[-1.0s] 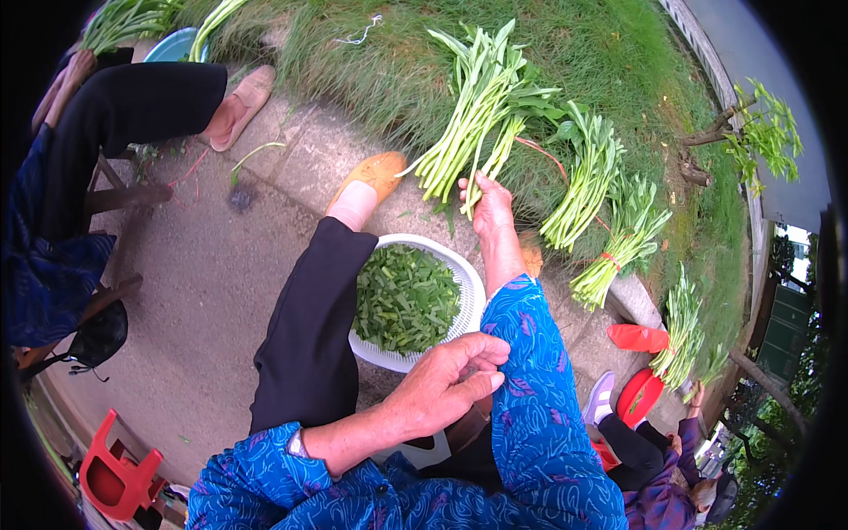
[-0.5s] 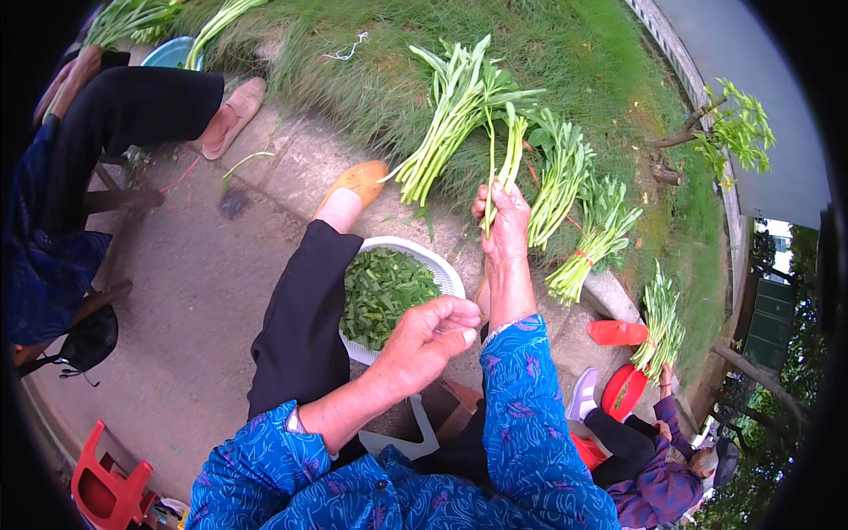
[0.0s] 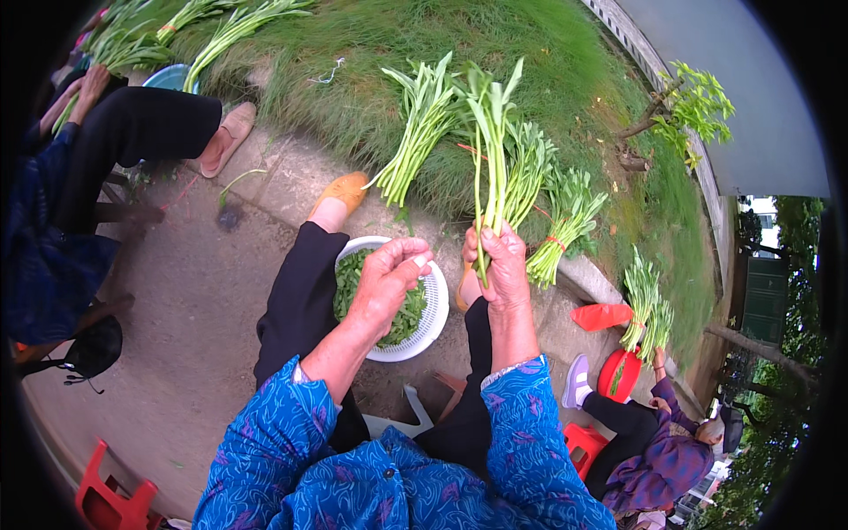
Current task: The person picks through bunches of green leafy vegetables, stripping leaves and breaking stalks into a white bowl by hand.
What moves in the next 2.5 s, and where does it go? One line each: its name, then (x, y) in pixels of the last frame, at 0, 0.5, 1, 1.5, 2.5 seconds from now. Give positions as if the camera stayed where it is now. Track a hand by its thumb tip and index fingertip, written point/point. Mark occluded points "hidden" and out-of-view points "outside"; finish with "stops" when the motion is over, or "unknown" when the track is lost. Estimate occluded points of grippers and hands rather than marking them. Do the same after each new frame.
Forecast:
handful of leafy green stalks: (493, 172) (416, 266) (374, 311) (417, 359) (399, 418)
left hand: (424, 259)/(426, 249) (433, 327)/(443, 303) (392, 382)/(398, 365) (389, 430)/(395, 414) (337, 488)/(341, 476)
right hand: (486, 228)/(479, 221) (423, 377)/(403, 353) (431, 396)/(441, 355) (472, 444)/(476, 438) (418, 359)/(427, 348)

